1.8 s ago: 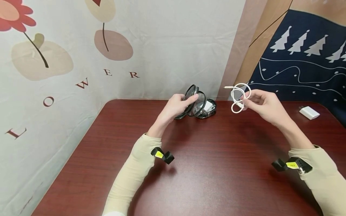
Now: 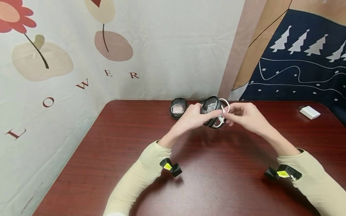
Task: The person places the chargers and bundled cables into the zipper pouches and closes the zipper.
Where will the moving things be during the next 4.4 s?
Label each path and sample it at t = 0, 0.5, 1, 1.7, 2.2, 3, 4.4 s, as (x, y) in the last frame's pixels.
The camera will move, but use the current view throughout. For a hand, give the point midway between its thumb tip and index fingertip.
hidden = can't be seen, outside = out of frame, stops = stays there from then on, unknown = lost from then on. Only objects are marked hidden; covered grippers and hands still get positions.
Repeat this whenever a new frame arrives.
left hand: (210, 115) (210, 114) (211, 114) (213, 112) (211, 112) (209, 110) (204, 107)
right hand: (219, 116) (218, 111) (220, 106) (223, 107) (224, 107) (226, 103) (276, 87)

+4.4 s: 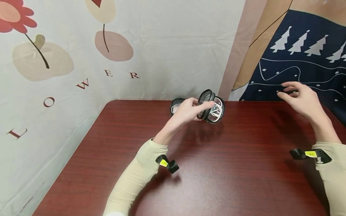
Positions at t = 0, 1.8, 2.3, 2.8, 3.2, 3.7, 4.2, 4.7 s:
white wall charger: hidden hidden (307, 106) (301, 96) (290, 89) (277, 88) (263, 92) (247, 100)

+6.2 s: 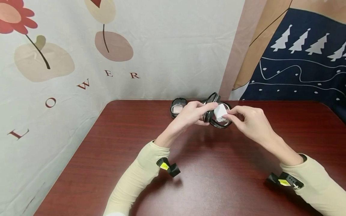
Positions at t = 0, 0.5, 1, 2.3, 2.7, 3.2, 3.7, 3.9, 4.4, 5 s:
coiled white cable: (222, 121) (221, 121) (218, 116) (222, 116) (221, 115) (221, 114) stops
white wall charger: (221, 112) (221, 114) (221, 112) (219, 113) (218, 119) (213, 112) (212, 114) (213, 115) (215, 113) (213, 116)
left hand: (211, 110) (210, 109) (209, 105) (209, 107) (212, 114) (211, 112) (213, 115) (215, 114) (207, 104) (210, 114)
right hand: (222, 116) (223, 120) (222, 120) (222, 109) (220, 114) (219, 112) (220, 113) (220, 114) (222, 112) (219, 113)

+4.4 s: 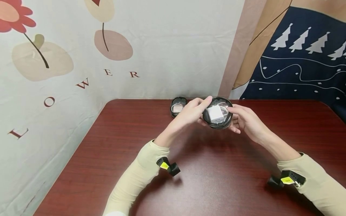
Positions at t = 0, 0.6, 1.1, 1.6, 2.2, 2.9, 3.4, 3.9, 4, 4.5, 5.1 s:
clear zipper pouch with black trim: (218, 113) (215, 113) (215, 116) (215, 116) (220, 134) (219, 141) (220, 137) (218, 132) (218, 131) (216, 124) (212, 114)
coiled white cable: (222, 112) (219, 112) (218, 114) (218, 115) (222, 134) (222, 139) (222, 137) (220, 133) (219, 131) (218, 126) (214, 114)
white wall charger: (215, 113) (213, 115) (213, 117) (213, 118) (216, 137) (215, 142) (215, 138) (212, 132) (212, 131) (210, 124) (206, 115)
left hand: (207, 103) (210, 113) (210, 119) (211, 119) (216, 136) (213, 143) (216, 139) (211, 133) (210, 131) (207, 123) (206, 113)
right hand: (222, 111) (218, 112) (216, 113) (219, 112) (222, 113) (221, 124) (225, 119) (231, 116) (232, 115) (234, 113) (231, 111)

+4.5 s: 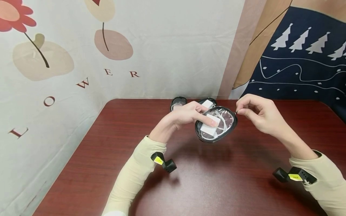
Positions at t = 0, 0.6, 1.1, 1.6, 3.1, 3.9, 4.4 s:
clear zipper pouch with black trim: (216, 124) (212, 114) (209, 106) (209, 104) (212, 129) (209, 114) (209, 110)
coiled white cable: (218, 125) (214, 114) (212, 108) (212, 105) (208, 129) (206, 117) (206, 112)
white wall charger: (210, 124) (206, 115) (204, 108) (205, 106) (217, 131) (214, 114) (214, 109)
left hand: (207, 123) (206, 113) (203, 106) (204, 103) (210, 131) (209, 113) (208, 110)
right hand: (233, 112) (231, 110) (226, 114) (219, 120) (228, 114) (231, 109) (226, 113)

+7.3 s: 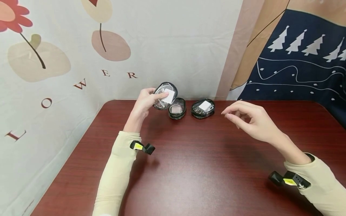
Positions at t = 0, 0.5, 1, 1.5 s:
clear zipper pouch with black trim: (165, 96) (159, 102) (155, 108) (154, 109)
coiled white cable: (163, 98) (157, 104) (154, 110) (152, 111)
white wall charger: (168, 96) (162, 101) (158, 107) (156, 107)
left hand: (161, 93) (153, 99) (148, 107) (145, 107)

